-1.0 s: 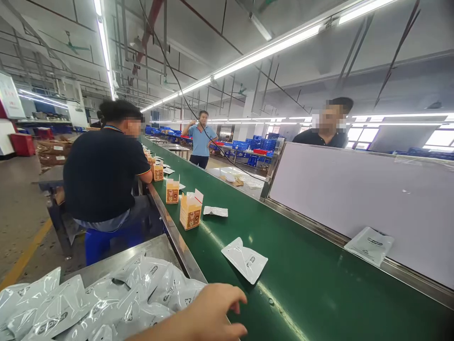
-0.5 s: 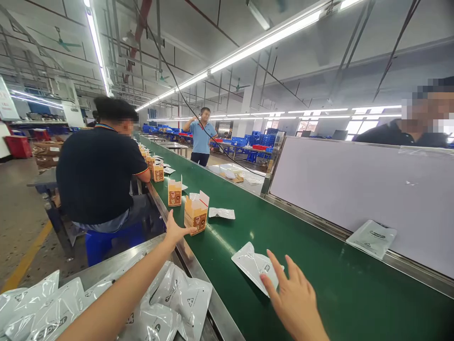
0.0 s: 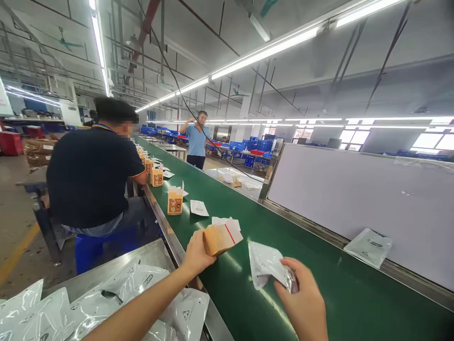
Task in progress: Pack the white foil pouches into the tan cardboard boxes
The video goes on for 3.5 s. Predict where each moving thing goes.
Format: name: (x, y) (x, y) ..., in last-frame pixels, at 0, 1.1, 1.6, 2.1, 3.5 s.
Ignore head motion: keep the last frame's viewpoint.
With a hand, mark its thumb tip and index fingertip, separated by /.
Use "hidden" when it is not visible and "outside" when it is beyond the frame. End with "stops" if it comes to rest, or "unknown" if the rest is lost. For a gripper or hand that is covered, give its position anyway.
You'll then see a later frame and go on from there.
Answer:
tan cardboard box: (175, 201) (175, 201) (175, 201) (175, 201) (240, 269)
white foil pouch: (226, 222) (226, 222) (226, 222) (226, 222) (249, 258)
right hand: (279, 276)/(280, 267) (231, 293)/(228, 271) unknown

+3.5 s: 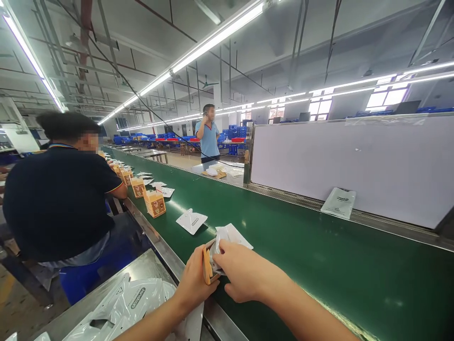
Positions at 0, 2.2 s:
left hand: (214, 278)/(212, 246) (170, 231)/(146, 226)
right hand: (230, 287)/(224, 275) (317, 280)/(324, 269)

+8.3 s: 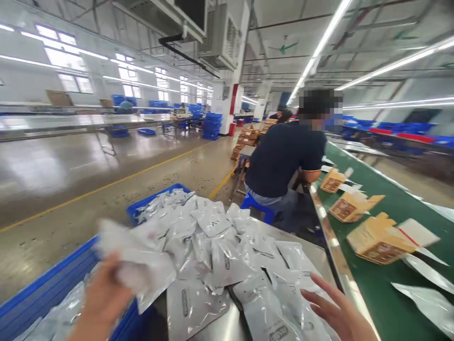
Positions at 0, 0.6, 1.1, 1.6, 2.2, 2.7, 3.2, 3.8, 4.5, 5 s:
tan cardboard box: (382, 241) (382, 241) (382, 241) (418, 287) outside hidden hidden hidden hidden hidden
white foil pouch: (429, 305) (429, 305) outside hidden hidden hidden hidden hidden hidden hidden
tan cardboard box: (353, 206) (353, 206) (353, 206) (353, 206) (353, 206) (353, 206) (353, 206) outside hidden hidden

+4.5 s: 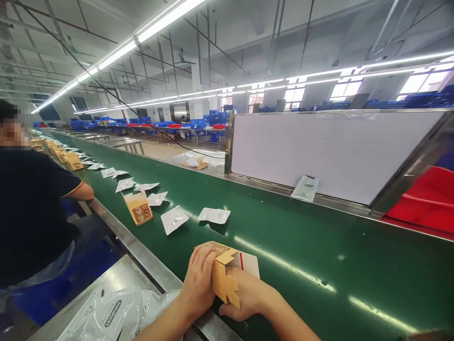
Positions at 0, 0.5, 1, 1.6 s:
tan cardboard box: (227, 271) (279, 270) (339, 269) hidden
tan cardboard box: (138, 207) (138, 207) (138, 207) (171, 217)
white foil pouch: (214, 216) (214, 216) (214, 216) (239, 210)
left hand: (211, 270)/(217, 252) (199, 285)/(200, 270) (143, 228)/(117, 221) (173, 239)/(166, 219)

